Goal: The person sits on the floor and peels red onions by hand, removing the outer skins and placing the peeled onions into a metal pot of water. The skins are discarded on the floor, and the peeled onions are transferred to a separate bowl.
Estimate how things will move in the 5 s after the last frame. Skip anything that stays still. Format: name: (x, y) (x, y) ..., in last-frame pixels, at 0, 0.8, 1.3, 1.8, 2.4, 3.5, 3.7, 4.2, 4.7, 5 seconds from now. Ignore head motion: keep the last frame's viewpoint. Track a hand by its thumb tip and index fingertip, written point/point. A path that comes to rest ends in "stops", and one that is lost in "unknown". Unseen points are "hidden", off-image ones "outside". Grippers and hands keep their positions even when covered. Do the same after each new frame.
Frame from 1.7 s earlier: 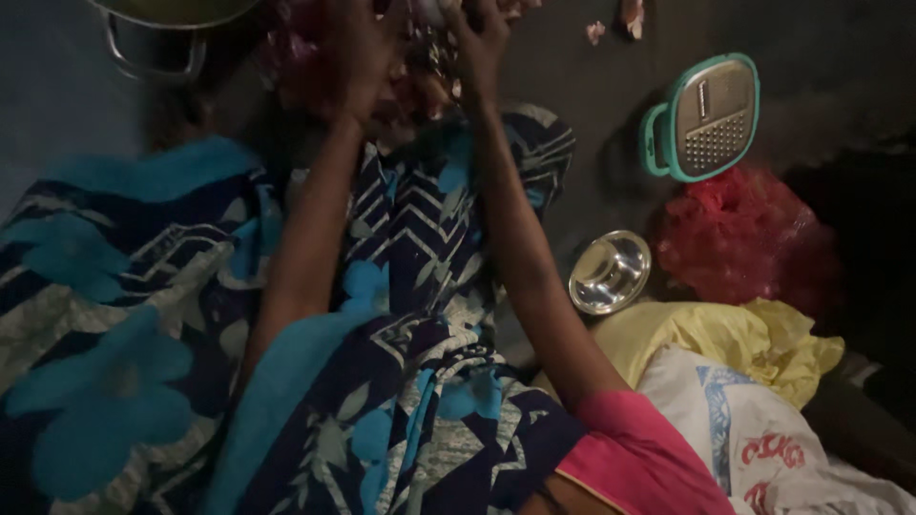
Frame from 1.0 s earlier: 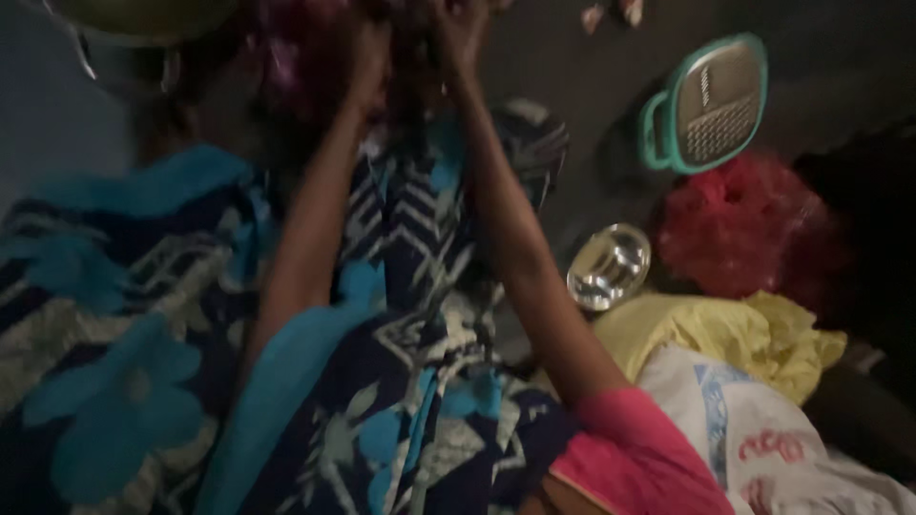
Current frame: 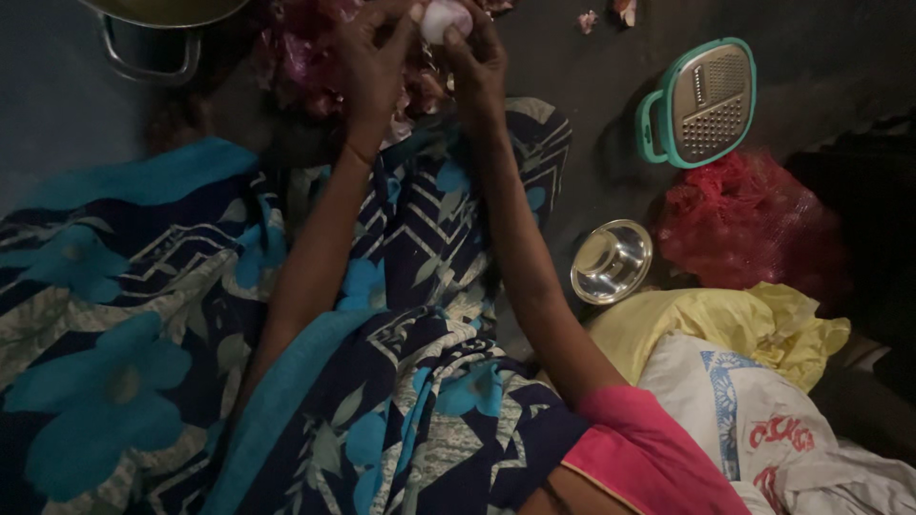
small red onion: (445, 21) (447, 24) (436, 31) (436, 21) (396, 17) (430, 43) (432, 29) (439, 31) (452, 23) (434, 23)
left hand: (416, 12)/(418, 5) (421, 32)/(426, 11) (409, 21)/(409, 15) (411, 16)/(413, 19) (364, 5)/(367, 13) (403, 26)/(405, 29) (411, 31)/(410, 27) (385, 17)/(391, 9) (371, 35)/(351, 4) (425, 39)/(413, 21)
right hand: (452, 39)/(453, 2) (459, 41)/(458, 3) (445, 53)/(448, 14) (454, 43)/(454, 8) (437, 58)/(431, 21) (448, 41)/(428, 43) (453, 35)/(437, 24) (462, 40)/(435, 33) (463, 42)/(455, 28) (448, 48)/(439, 14)

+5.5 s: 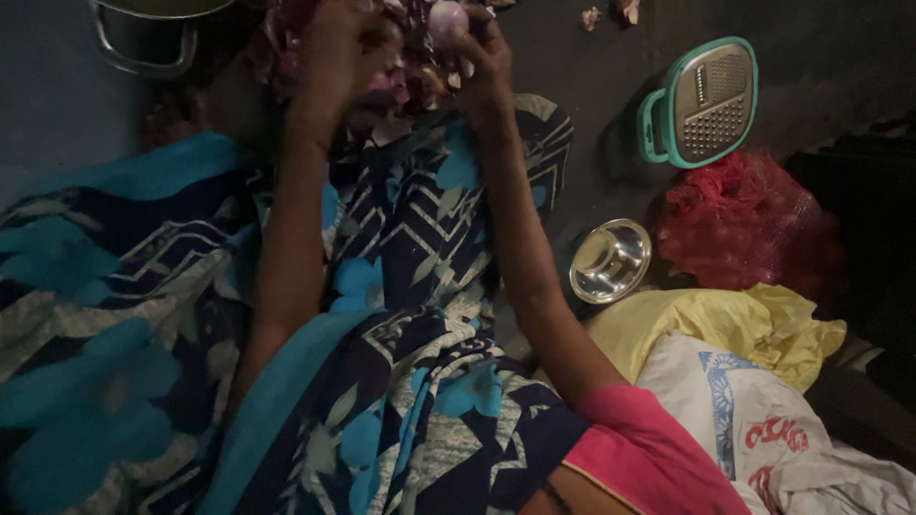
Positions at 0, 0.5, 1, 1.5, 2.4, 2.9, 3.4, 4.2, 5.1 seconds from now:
small red onion: (448, 23) (440, 0) (433, 15) (434, 20) (427, 24) (423, 8) (415, 11) (421, 12) (466, 33)
left hand: (388, 47)/(382, 32) (418, 0)/outside (419, 12)/(418, 4) (426, 23)/(418, 5) (425, 30)/(423, 14) (422, 17)/(418, 3) (416, 22)/(417, 2) (403, 10)/outside outside
right hand: (462, 40)/(458, 10) (445, 17)/outside (440, 18)/(441, 3) (439, 35)/(447, 1) (438, 40)/(438, 18) (441, 15)/outside (435, 28)/outside (431, 11)/(426, 7) (460, 41)/outside

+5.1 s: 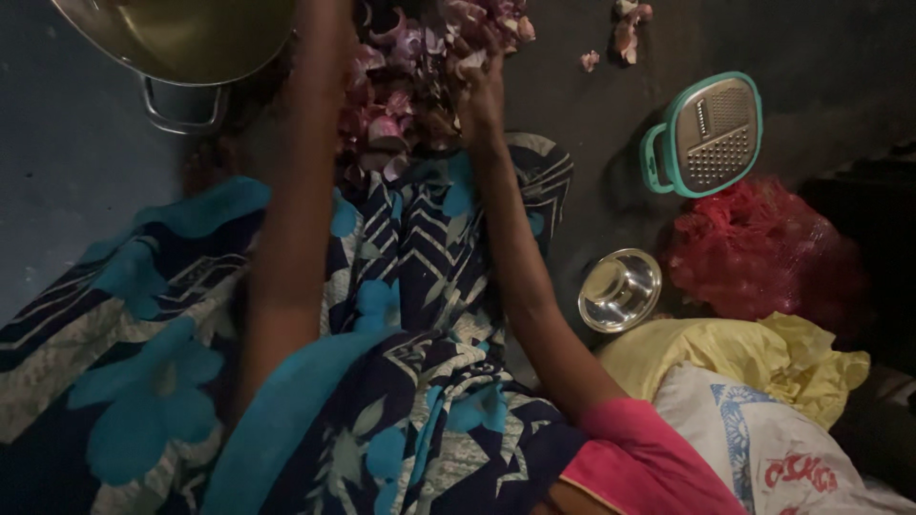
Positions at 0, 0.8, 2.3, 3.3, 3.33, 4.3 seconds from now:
small red onion: (469, 61) (434, 34) (429, 26) (417, 24) (418, 25) hidden
left hand: (371, 21)/(365, 19) (412, 45)/(413, 32) (424, 36)/(416, 14) (405, 24)/(398, 8) (404, 22)/(398, 8) unknown
right hand: (464, 69)/(479, 27) (441, 60)/(445, 22) (444, 33)/(440, 15) (432, 34)/(426, 23) (432, 34)/(426, 22) (395, 134)/(386, 100)

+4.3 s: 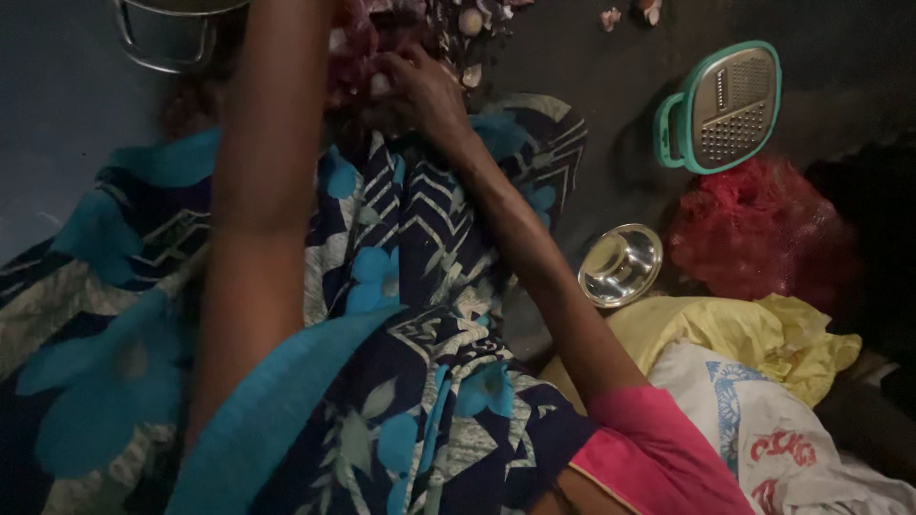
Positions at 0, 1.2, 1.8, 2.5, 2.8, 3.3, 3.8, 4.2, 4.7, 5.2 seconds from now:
larger red onion: (381, 84) (448, 6) (459, 7) (461, 22) (452, 30) (452, 39) (445, 57) (453, 45) (473, 24) outside
thin purple onion skin: hidden hidden hidden hidden hidden hidden (409, 21) (398, 7) (423, 168) hidden
right hand: (391, 100)/(382, 61) (467, 7)/outside (472, 9)/outside (466, 34)/outside (460, 48)/(467, 13) (471, 43)/(452, 25) (466, 67)/(437, 21) (468, 67)/(455, 17) (486, 45)/outside (462, 24)/outside

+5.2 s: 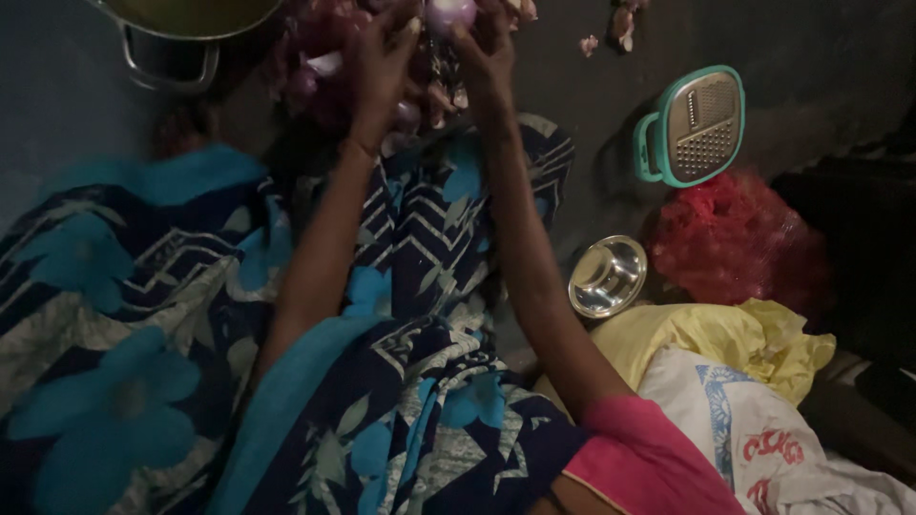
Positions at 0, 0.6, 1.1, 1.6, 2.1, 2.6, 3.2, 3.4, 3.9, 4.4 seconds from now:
larger red onion: (449, 13) (440, 12) (438, 10) (435, 8) (433, 6) (432, 7) (431, 9) (431, 10) (433, 11) outside
right hand: (457, 39)/outside (451, 20)/(452, 6) unknown

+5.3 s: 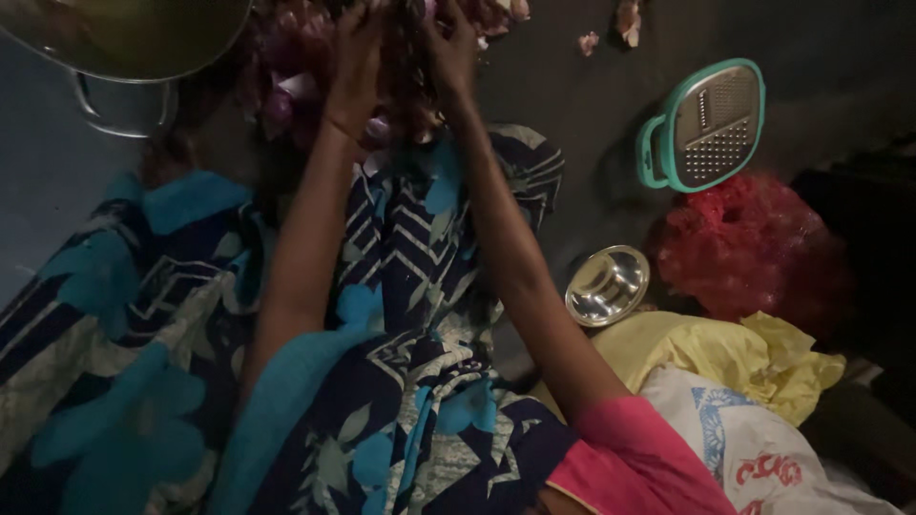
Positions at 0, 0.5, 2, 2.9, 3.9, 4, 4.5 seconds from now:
larger red onion: (411, 7) (410, 22) (410, 34) (430, 32) (423, 6) (423, 11) (417, 20)
left hand: (380, 24)/outside (407, 31)/outside (375, 12)/(398, 2) outside (400, 46)/(396, 32) (396, 42)/(392, 23) (403, 30)/(400, 6)
right hand: (427, 13)/outside (421, 45)/outside (414, 55)/(434, 6) (439, 45)/(446, 8) (437, 13)/(428, 2) (443, 19)/(429, 9) (424, 36)/(424, 2)

